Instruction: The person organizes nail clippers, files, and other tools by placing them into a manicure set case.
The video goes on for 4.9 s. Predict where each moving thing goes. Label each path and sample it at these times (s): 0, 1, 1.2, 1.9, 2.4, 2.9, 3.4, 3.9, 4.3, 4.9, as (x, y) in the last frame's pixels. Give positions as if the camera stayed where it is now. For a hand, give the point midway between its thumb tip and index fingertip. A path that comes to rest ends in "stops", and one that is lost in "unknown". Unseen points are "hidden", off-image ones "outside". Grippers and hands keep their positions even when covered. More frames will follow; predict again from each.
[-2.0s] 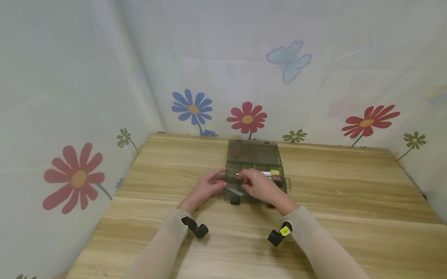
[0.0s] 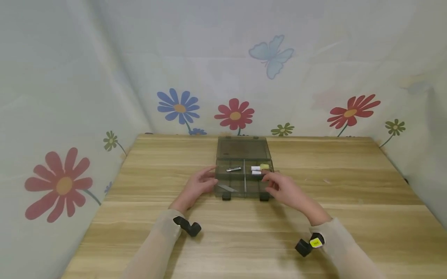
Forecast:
right hand: (258, 185) (287, 184) (291, 187) (310, 199) (315, 206) (315, 211) (313, 212) (313, 213) (318, 212) (312, 203)

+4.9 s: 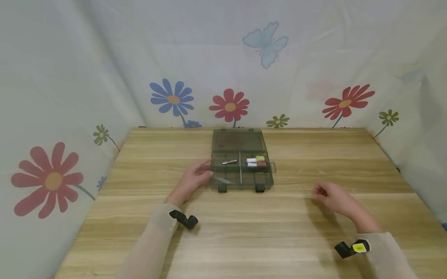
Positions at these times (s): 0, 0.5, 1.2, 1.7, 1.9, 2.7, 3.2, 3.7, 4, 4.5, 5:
clear false nail tip: (314, 195) (307, 189) (296, 180) (288, 178) (284, 176) (266, 176) (253, 175) (252, 174) (250, 181) stops
right hand: (307, 194) (301, 187) (290, 180) (282, 176) (279, 176) (261, 175) (249, 175) (248, 172) (257, 172) (272, 172) (283, 173)

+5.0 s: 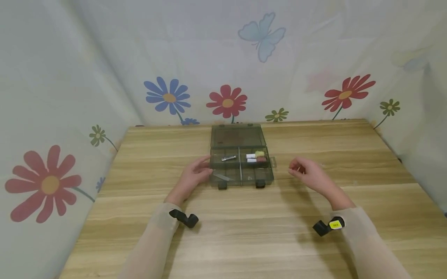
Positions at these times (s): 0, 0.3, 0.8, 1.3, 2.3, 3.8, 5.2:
clear false nail tip: (355, 181) (355, 181) (355, 181) (355, 181) (355, 181) (353, 184) (309, 165)
right hand: (283, 169) (289, 172) (301, 173) (315, 177) (344, 182) (347, 182) (303, 163)

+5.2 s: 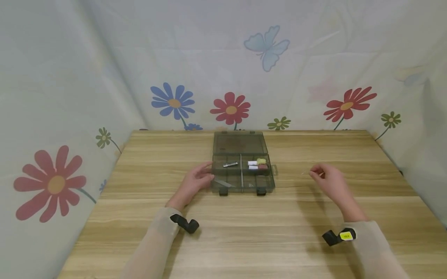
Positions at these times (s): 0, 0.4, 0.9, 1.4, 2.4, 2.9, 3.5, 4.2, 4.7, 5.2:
clear false nail tip: (310, 173) (295, 170) (273, 169) (259, 167) (248, 181) stops
right hand: (304, 171) (288, 169) (268, 169) (256, 168) (253, 168) (266, 167) (283, 168) (300, 170) (311, 172) (315, 174)

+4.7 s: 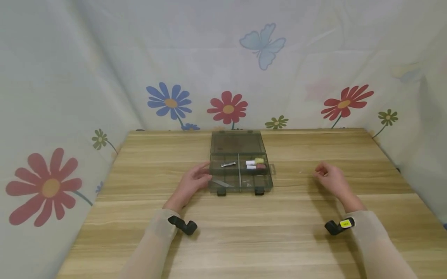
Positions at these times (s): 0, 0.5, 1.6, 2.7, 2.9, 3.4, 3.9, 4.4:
clear false nail tip: (319, 172) (320, 173) (320, 173) (312, 169) (309, 167) (299, 167) (288, 163) (277, 161)
right hand: (309, 171) (312, 173) (313, 172) (306, 168) (302, 166) (292, 164) (282, 162) (271, 161)

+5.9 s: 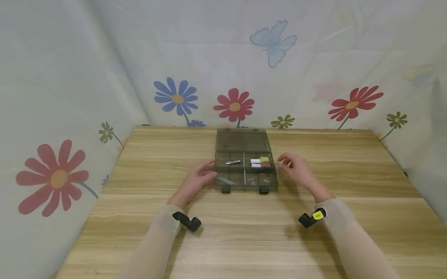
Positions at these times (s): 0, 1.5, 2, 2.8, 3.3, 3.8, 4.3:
clear false nail tip: (307, 171) (307, 171) (307, 171) (304, 171) (304, 171) (304, 168) (297, 165)
right hand: (272, 163) (303, 163) (301, 168) (301, 169) (300, 170) (298, 168) (292, 164)

